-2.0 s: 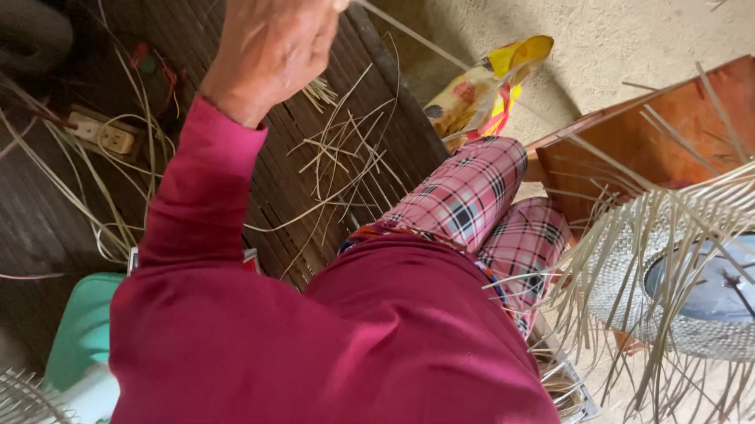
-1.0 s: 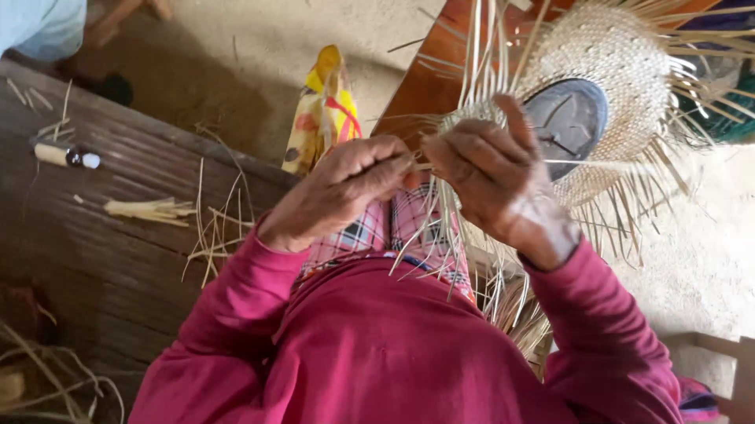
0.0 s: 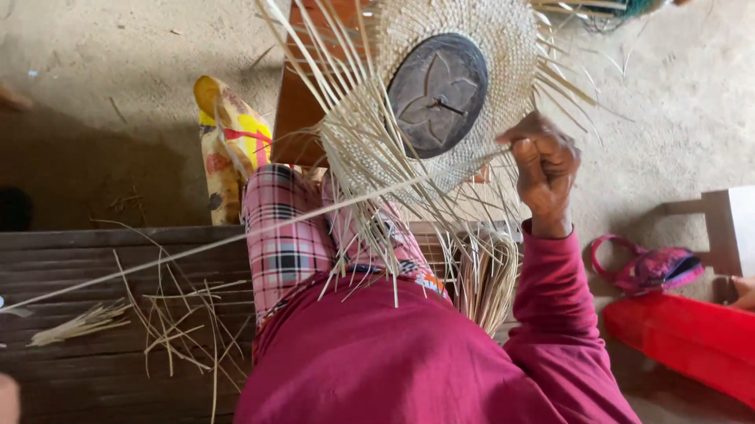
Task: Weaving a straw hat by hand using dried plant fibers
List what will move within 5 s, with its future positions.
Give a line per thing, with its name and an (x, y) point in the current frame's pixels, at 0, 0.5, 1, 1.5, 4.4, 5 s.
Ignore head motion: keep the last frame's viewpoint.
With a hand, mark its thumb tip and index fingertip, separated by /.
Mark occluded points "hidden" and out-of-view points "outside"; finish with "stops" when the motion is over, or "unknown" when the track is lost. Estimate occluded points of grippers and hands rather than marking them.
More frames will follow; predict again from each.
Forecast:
long straw strand: (254, 233) (287, 229) (633, 67) (386, 141) hidden hidden
right hand: (521, 134)/(502, 140) (533, 158)/(535, 167) (635, 97)/(625, 91) (421, 63)/(415, 77) (509, 243)/(509, 241) (514, 250)/(522, 264)

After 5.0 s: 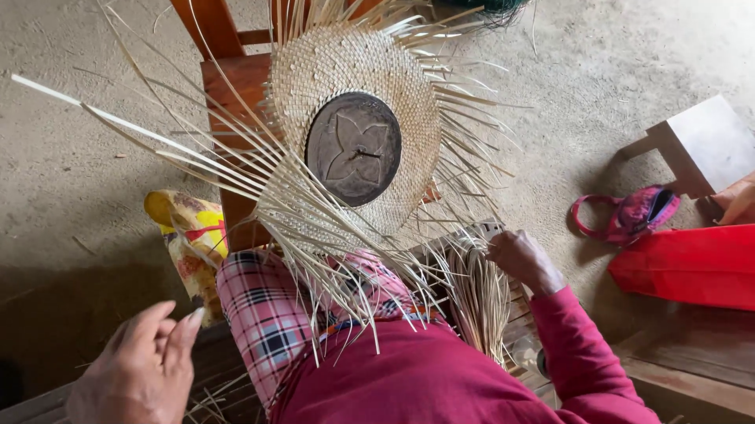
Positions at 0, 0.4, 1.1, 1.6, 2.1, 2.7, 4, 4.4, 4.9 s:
partly woven straw hat: (352, 141) (352, 141) (352, 141) (352, 141) (352, 141) (352, 141) (352, 141) (352, 141) (334, 140)
long straw strand: hidden (608, 212) (545, 183) (369, 134) (339, 148) (289, 171) (272, 186) (281, 153) (311, 128)
left hand: (192, 314)/(167, 303) (284, 319)/(285, 292) (375, 280)/(380, 276) (153, 275)/(155, 276) (126, 289)/(146, 288) (300, 212)/(309, 207) (249, 227)/(249, 236) (229, 249)/(228, 255) (243, 197)/(245, 215)
right hand: (487, 250)/(500, 261) (550, 195)/(549, 195) (457, 260)/(434, 253) unknown

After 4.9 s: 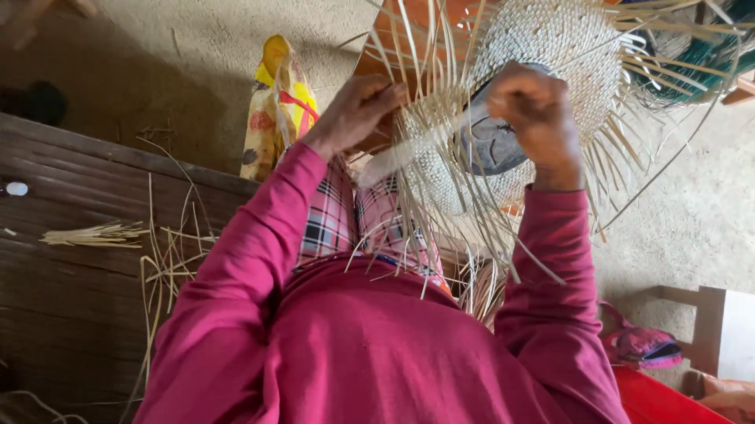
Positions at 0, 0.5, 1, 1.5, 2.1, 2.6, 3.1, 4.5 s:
long straw strand: (519, 80) (500, 79) (503, 81) (506, 70) (510, 74) (512, 71) (518, 66) (521, 49)
left hand: (402, 99)/(388, 115) (408, 116)/(381, 110) (400, 113)/(402, 123) (409, 110)/(404, 123) (406, 109)/(410, 115) (408, 107)/(409, 115) (407, 107)/(406, 118) (405, 109)/(409, 108)
right hand: (490, 99)/(494, 104) (462, 84)/(467, 96) (449, 84)/(456, 91) (475, 81)/(498, 89) (472, 103)/(490, 105) (463, 102)/(489, 109) (470, 102)/(488, 115) (418, 82)/(416, 84)

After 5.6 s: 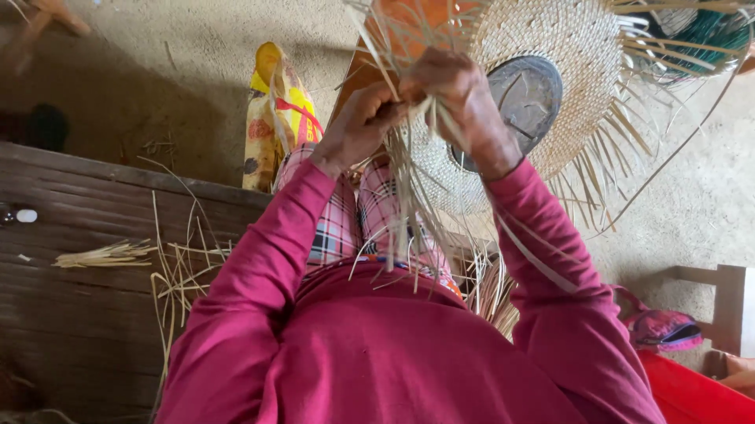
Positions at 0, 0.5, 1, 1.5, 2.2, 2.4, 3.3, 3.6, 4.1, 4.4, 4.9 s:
long straw strand: (690, 132) (696, 134) (693, 129) (699, 125) (697, 127) (702, 127) (702, 123) (676, 123) (660, 150) (544, 204) (497, 220)
left hand: (406, 106)/(399, 115) (414, 102)/(418, 106) (421, 93)/(407, 109) (422, 85)/(405, 104) (431, 85)/(428, 96) (436, 86)/(441, 72) (442, 76)/(437, 86) (443, 75)/(434, 89) (441, 84)/(429, 82) (426, 89)/(431, 67) (434, 88)/(423, 67)
right hand: (408, 71)/(416, 85) (427, 83)/(427, 95) (423, 90)/(425, 98) (429, 87)/(433, 90) (441, 77)/(440, 87) (443, 67)/(449, 64) (442, 81)/(463, 72) (445, 94)/(458, 116) (468, 155)/(459, 162) (562, 215)/(553, 217) (520, 252)/(518, 266)

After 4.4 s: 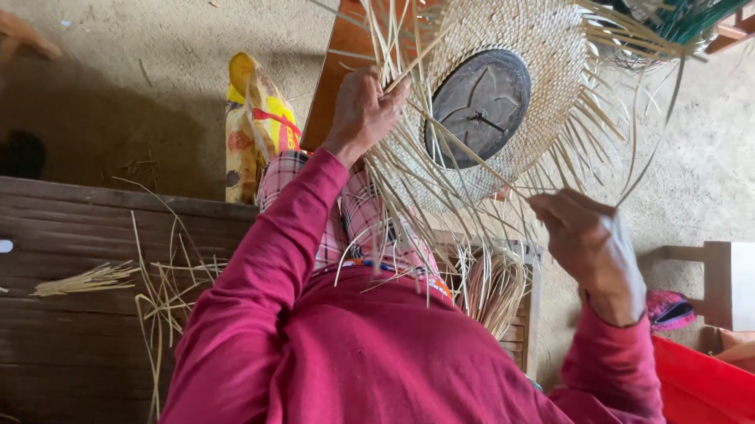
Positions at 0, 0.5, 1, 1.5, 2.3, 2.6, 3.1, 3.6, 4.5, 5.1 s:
long straw strand: (519, 194) (475, 214) hidden hidden hidden hidden hidden hidden hidden hidden
left hand: (397, 89)/(399, 67) (405, 88)/(392, 68) (373, 62)/(355, 63) (325, 117)/(307, 135) (362, 106)/(356, 116) (361, 110)/(361, 116) (364, 108)/(359, 116) (365, 103)/(354, 118) (362, 102)/(363, 115) (372, 99)/(375, 106)
right hand: (536, 204)/(526, 207) (499, 244)/(497, 258) (564, 114)/(537, 97) (416, 74)/(416, 91) (417, 52)/(432, 68) (387, 100)/(421, 83) (400, 100)/(410, 96) (358, 89)/(379, 89) (368, 83)/(373, 96) (381, 72)/(379, 88)

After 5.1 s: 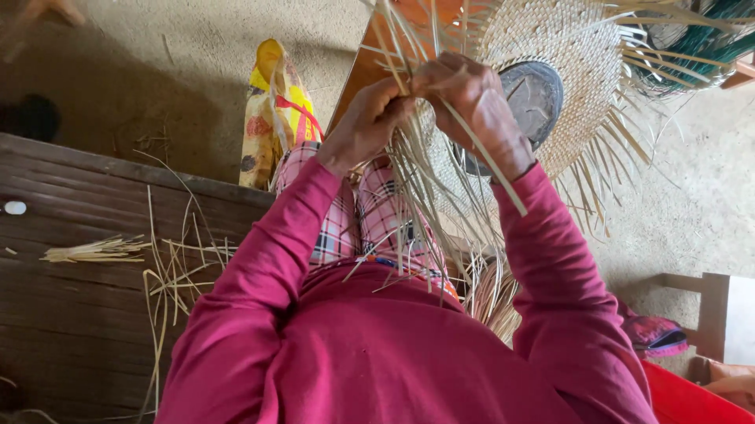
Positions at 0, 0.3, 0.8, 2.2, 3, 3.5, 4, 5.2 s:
left hand: (410, 101)/(412, 107) (416, 97)/(419, 99) (415, 94)/(426, 100) (419, 88)/(422, 79) (419, 92)/(404, 108) (420, 91)/(405, 106) (411, 93)/(404, 96) (388, 81)/(431, 65)
right hand: (423, 76)/(418, 91) (419, 79)/(419, 91) (418, 97)/(420, 107) (443, 77)/(446, 94) (475, 186)/(450, 181) (513, 252)/(505, 262) unknown

